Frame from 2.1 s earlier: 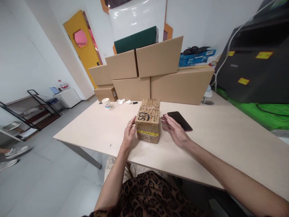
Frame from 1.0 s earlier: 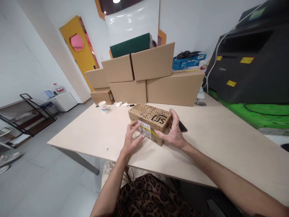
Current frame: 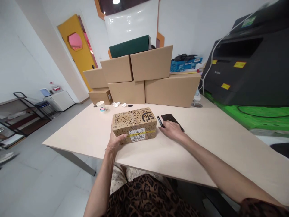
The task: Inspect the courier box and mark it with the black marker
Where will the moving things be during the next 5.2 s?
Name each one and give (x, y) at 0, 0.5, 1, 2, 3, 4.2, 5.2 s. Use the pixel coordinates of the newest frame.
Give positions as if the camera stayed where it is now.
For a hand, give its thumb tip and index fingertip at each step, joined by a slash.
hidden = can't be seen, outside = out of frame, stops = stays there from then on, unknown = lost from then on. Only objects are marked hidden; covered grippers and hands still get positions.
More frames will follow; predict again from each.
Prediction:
speckled cardboard courier box with yellow tape: (135, 125) (134, 125) (135, 126) hidden (135, 127) hidden (128, 127)
black marker: (161, 123) (179, 110) (160, 106) (165, 106) (167, 105) (160, 129) hidden
black smartphone: (172, 121) (172, 121) (172, 121) (172, 121) (172, 121) (170, 123) (154, 125)
right hand: (161, 127)/(162, 128) (165, 113)/(170, 114) (146, 112)/(154, 116) (152, 112)/(155, 115) (153, 107)/(157, 112) (164, 123)/(172, 118) (159, 122)/(158, 114)

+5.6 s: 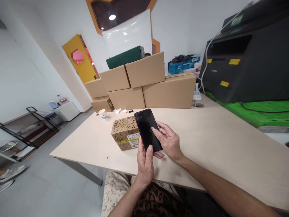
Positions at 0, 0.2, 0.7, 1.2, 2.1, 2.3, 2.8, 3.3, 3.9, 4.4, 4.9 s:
left hand: (150, 146)/(138, 132) (149, 145)/(138, 131) (149, 141)/(142, 129) (147, 140)/(141, 127) (145, 140)/(137, 127) (145, 141)/(136, 128) (144, 142)/(135, 129) (144, 142)/(135, 128) (145, 141)/(136, 127) (146, 139)/(138, 126) (146, 140)/(138, 126)
right hand: (152, 129)/(152, 123) (152, 129)/(151, 123) (150, 130)/(149, 122) (149, 130)/(149, 121) (149, 133)/(149, 121) (149, 135)/(148, 123) (148, 137)/(145, 128) (148, 138)/(145, 131) (149, 136)/(148, 134) (150, 134)/(149, 133) (149, 136)/(150, 133)

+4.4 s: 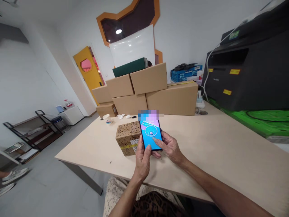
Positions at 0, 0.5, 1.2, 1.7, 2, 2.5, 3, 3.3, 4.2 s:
speckled cardboard courier box with yellow tape: (129, 139) (129, 139) (129, 139) (129, 139) (129, 139) (129, 139) (129, 139) (129, 139) (138, 136)
black smartphone: (151, 131) (151, 132) (174, 118) (175, 123) (173, 120) (175, 126) (175, 129) stops
left hand: (150, 144)/(142, 131) (150, 145)/(142, 131) (151, 151)/(144, 135) (147, 153)/(141, 138) (148, 154)/(141, 139) (147, 154)/(141, 139) (146, 153)/(139, 138) (136, 151)/(131, 138) (120, 139)/(123, 134)
right hand: (154, 140)/(153, 139) (153, 141)/(154, 138) (172, 120)/(176, 123) (173, 123)/(179, 127) (173, 122)/(176, 124) (173, 126)/(179, 129) (176, 131)/(179, 131) (179, 132)/(180, 132) unknown

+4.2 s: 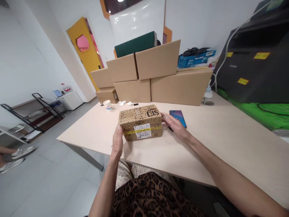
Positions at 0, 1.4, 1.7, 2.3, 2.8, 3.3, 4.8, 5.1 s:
speckled cardboard courier box with yellow tape: (141, 122) (146, 120) (147, 121) (148, 118) (146, 122) (149, 126) (160, 129) (157, 123)
left hand: (121, 125)/(124, 120) (124, 126)/(125, 121) (131, 131)/(129, 123) (133, 133)/(130, 121) (125, 125)/(128, 121) (125, 126)/(128, 125) (126, 128)/(133, 123) (134, 121)/(124, 115)

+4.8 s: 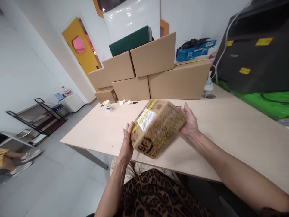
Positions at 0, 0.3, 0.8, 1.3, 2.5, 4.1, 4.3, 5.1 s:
speckled cardboard courier box with yellow tape: (158, 127) (154, 121) (150, 117) (152, 120) (143, 125) (149, 119) (148, 118) (150, 120)
left hand: (125, 127)/(132, 122) (133, 120)/(123, 114) (136, 110)/(131, 95) (136, 123)/(131, 113) (130, 127)/(128, 122) (144, 121)/(132, 106) (140, 119)/(127, 106) (133, 126)/(125, 113)
right hand: (184, 103)/(177, 111) (174, 108)/(172, 103) (163, 122)/(162, 115) (171, 116)/(171, 111) (162, 118)/(162, 115) (168, 110)/(164, 114) (167, 111)/(166, 114) unknown

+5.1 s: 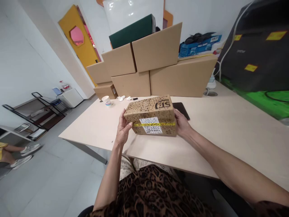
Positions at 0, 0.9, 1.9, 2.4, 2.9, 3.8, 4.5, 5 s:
speckled cardboard courier box with yellow tape: (150, 116) (144, 127) (139, 123) (145, 114) (137, 129) (145, 116) (137, 117) (149, 114)
left hand: (133, 122)/(125, 109) (124, 123)/(123, 119) (128, 125)/(121, 114) (119, 121)/(124, 116) unknown

